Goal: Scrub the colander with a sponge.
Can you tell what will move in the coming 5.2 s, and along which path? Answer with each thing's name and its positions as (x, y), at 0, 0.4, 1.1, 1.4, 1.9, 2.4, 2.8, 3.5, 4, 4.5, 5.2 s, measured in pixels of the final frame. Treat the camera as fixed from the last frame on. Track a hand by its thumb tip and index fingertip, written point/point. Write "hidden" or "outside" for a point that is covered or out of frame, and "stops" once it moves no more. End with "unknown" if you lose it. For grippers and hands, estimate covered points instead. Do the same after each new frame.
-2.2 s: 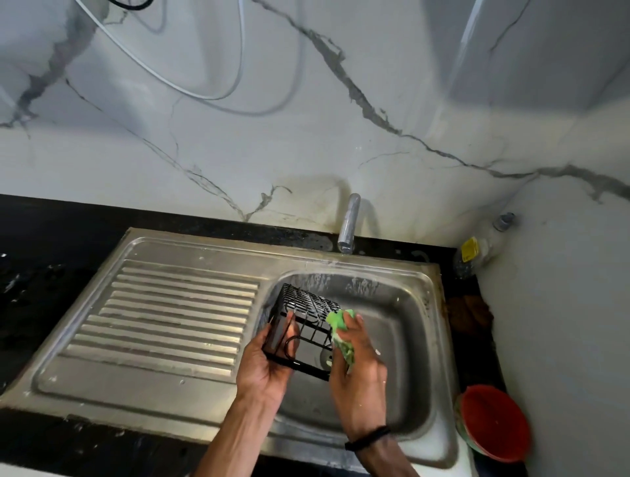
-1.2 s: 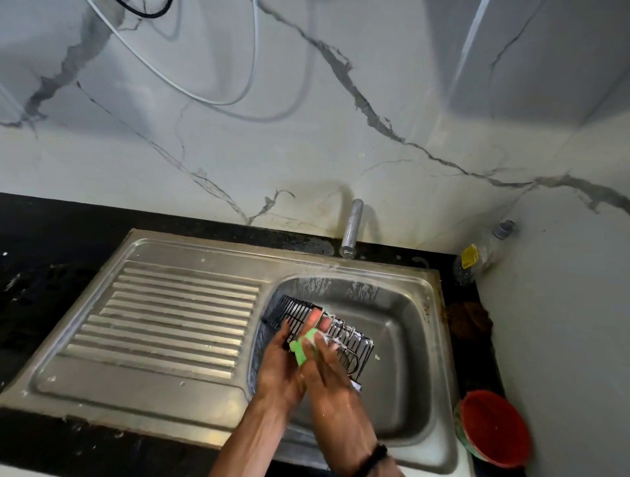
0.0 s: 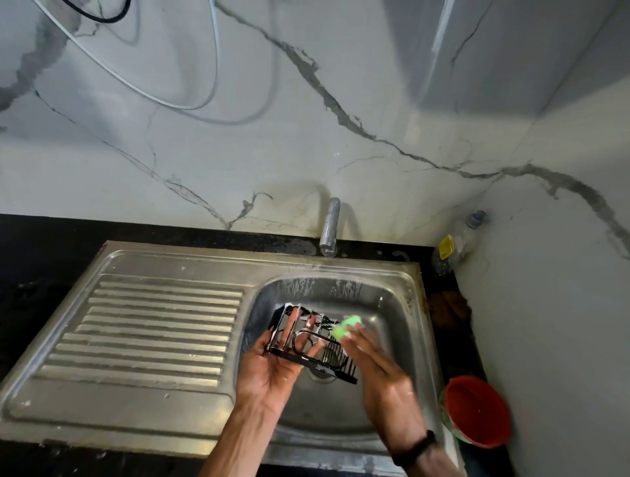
black wire basket colander: (311, 343) (312, 330) (318, 336) (308, 332) (308, 330) (314, 333) (317, 324) (316, 329) (316, 332) (313, 332) (310, 328)
green sponge: (345, 329) (337, 356) (360, 315) (367, 363) (362, 335) (337, 324) (356, 319) (328, 307) (339, 312) (359, 314) (367, 314)
left hand: (280, 332)/(298, 317) (277, 328)/(291, 310) (288, 333)/(297, 312) (282, 332)/(289, 308) (274, 331)/(292, 313) (307, 315)/(331, 320) (270, 308)/(310, 303) (293, 319)/(305, 310) (282, 325)/(290, 313) (280, 323)/(289, 309) (267, 324)/(290, 308)
right hand: (382, 373)/(347, 335) (360, 385)/(339, 367) (376, 345)/(368, 311) (378, 375)/(373, 342) (349, 354)/(359, 310) (319, 349)/(328, 303) (368, 318)/(364, 297) (339, 333)/(318, 300) (364, 345)/(334, 309) (378, 343)/(353, 312) (377, 339)/(358, 315)

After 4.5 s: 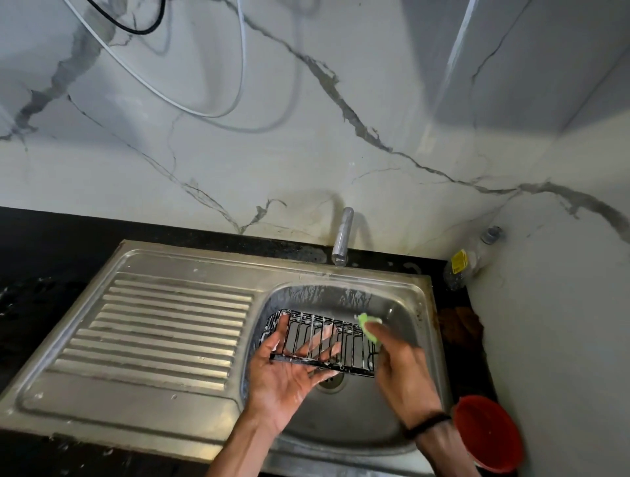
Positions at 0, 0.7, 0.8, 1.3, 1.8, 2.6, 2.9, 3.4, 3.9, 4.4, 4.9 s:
black wire basket colander: (323, 342) (320, 337) (314, 336) (318, 348) (319, 347) (311, 338) (318, 337) (318, 335) (316, 334) (332, 336) (336, 331)
green sponge: (369, 327) (377, 326) (372, 353) (396, 353) (426, 347) (390, 349) (398, 332) (408, 351) (402, 345) (385, 291) (356, 278)
left hand: (291, 331)/(299, 317) (277, 331)/(301, 316) (271, 331)/(291, 316) (261, 330)/(293, 321) (254, 341)/(284, 329) (253, 334)/(283, 321) (256, 341)/(285, 324) (259, 339)/(288, 323) (250, 332)/(279, 314) (267, 339)/(312, 358) (350, 338)/(316, 288)
right hand: (388, 357)/(363, 323) (387, 353)/(368, 327) (394, 377)/(366, 354) (356, 377)/(378, 326) (395, 345)/(410, 335) (369, 360)/(376, 345) (362, 354)/(381, 315) (378, 358)/(395, 338) (379, 361)/(388, 328) (385, 306)/(378, 293) (356, 289)/(349, 281)

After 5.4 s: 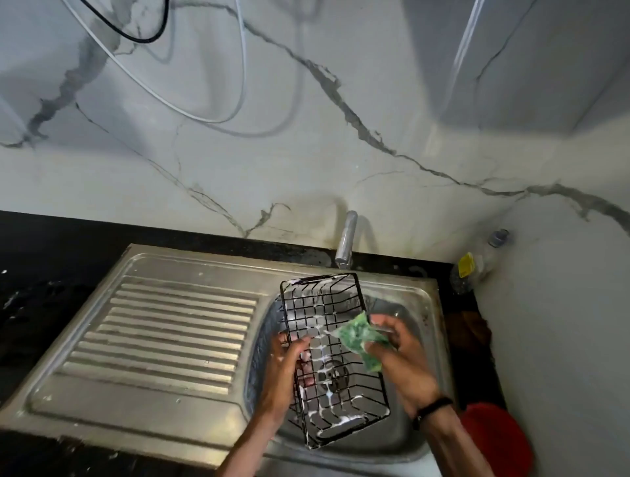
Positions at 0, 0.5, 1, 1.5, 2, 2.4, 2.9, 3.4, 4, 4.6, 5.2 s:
black wire basket colander: (331, 358) (332, 365) (333, 358) (331, 362) (333, 377) (319, 353) (323, 351) (315, 359) (317, 358) (312, 355) (316, 359)
green sponge: (362, 339) (318, 311) (314, 362) (309, 299) (310, 341) (304, 331) (285, 341) (332, 301) (314, 385) (334, 321) (329, 313)
left hand: (305, 336)/(298, 323) (302, 348)/(306, 331) (296, 336)/(295, 319) (291, 328)/(287, 313) (296, 348)/(300, 337) (279, 330)/(290, 325) (285, 323)/(296, 314) (308, 322)/(283, 296) (323, 343)/(282, 302) (318, 331)/(279, 297) (317, 331)/(283, 307)
right hand: (364, 343)/(367, 321) (331, 341)/(312, 312) (330, 371)/(314, 365) (318, 327)/(304, 291) (327, 368)/(300, 347) (310, 338)/(304, 318) (288, 351)/(282, 341) (360, 322)/(340, 303) (335, 440)/(314, 419) (341, 323)/(341, 313) (336, 335)/(323, 319)

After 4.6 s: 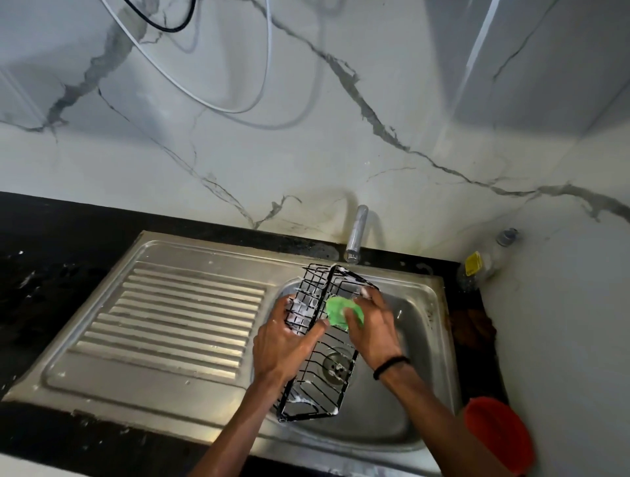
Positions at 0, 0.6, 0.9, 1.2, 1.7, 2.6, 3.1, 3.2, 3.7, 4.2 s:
black wire basket colander: (322, 341) (325, 345) (327, 351) (324, 339) (329, 326) (322, 325) (321, 345) (322, 343) (315, 342) (315, 339)
green sponge: (343, 312) (337, 304) (330, 343) (322, 384) (326, 370) (310, 374) (336, 305) (341, 297) (397, 308) (360, 304)
left hand: (329, 317)/(290, 285) (328, 317)/(294, 294) (328, 326)/(291, 293) (315, 318)/(286, 293) (323, 318)/(294, 288) (314, 312)/(283, 285) (326, 337)/(293, 297) (327, 338)/(292, 294) (316, 333)/(284, 293) (315, 322)/(283, 285)
right hand: (349, 313)/(349, 304) (344, 325)/(331, 310) (339, 365)/(324, 347) (327, 397)/(315, 385) (340, 405)/(314, 367) (310, 370)/(296, 359) (340, 310)/(334, 297) (350, 306)/(344, 296) (403, 313)/(402, 297) (385, 308)/(364, 294)

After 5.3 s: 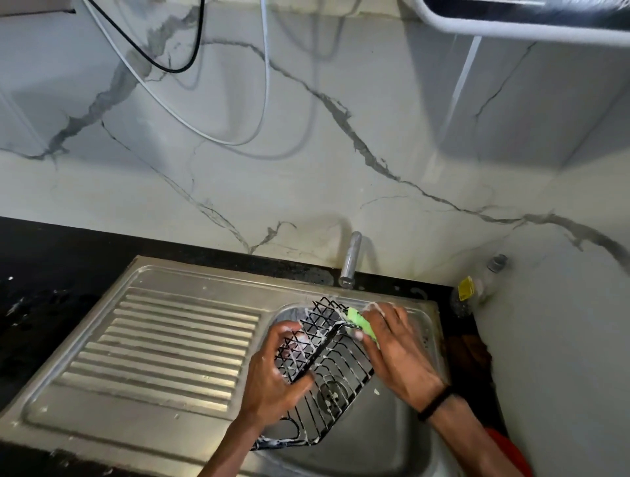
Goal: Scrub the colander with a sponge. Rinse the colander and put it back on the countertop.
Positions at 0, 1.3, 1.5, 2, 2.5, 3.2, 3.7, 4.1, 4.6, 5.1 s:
black wire basket colander: (317, 374) (339, 352) (331, 354) (301, 371) (310, 361) (304, 372) (305, 360) (304, 355) (302, 357) (307, 345)
green sponge: (361, 324) (397, 315) (395, 340) (454, 408) (491, 464) hidden hidden hidden hidden hidden
chrome tap handle: hidden hidden hidden (356, 281) (356, 281) (364, 276) (343, 272) (324, 281) (334, 277) (334, 277)
left hand: (315, 373)/(300, 326) (314, 376)/(306, 330) (312, 361)/(297, 327) (273, 354)/(268, 351) (291, 356)/(278, 355) (287, 362)/(269, 372) (282, 350)/(265, 358) (280, 347)/(258, 358) (284, 348)/(265, 362) (296, 338)/(292, 351)
right hand: (359, 329)/(361, 314) (390, 329)/(390, 318) (392, 352)/(389, 335) (455, 403)/(455, 386) outside/(483, 454) (364, 263)/(368, 270) (352, 259)/(354, 265) (325, 277)/(328, 277) (336, 310)/(333, 305) (334, 283)/(334, 292)

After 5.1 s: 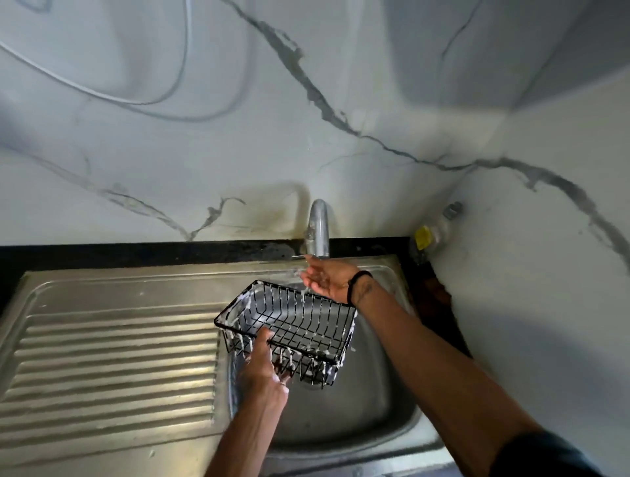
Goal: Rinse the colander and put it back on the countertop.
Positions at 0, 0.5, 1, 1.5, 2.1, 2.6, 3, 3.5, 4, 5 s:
black wire basket colander: (288, 331) (294, 326) (304, 323) (307, 314) (320, 324) (314, 309) (305, 317) (325, 338) (323, 335) (306, 318)
left hand: (276, 329)/(272, 342) (288, 324)/(273, 344) (297, 321)/(270, 338) (297, 324)/(285, 329) (246, 303)/(292, 320) (283, 290)/(281, 291) (263, 292)/(274, 299) (290, 298)/(298, 316) (303, 295)/(297, 310) (302, 316)/(278, 322)
right hand: (305, 260)/(308, 271) (313, 290)/(309, 276) (326, 288)/(312, 285) (339, 277)/(340, 286) (357, 301)/(353, 310) (365, 292)/(344, 316) (327, 286)/(329, 307) (347, 305)/(349, 312) (326, 306)/(335, 306) (304, 261)/(320, 274)

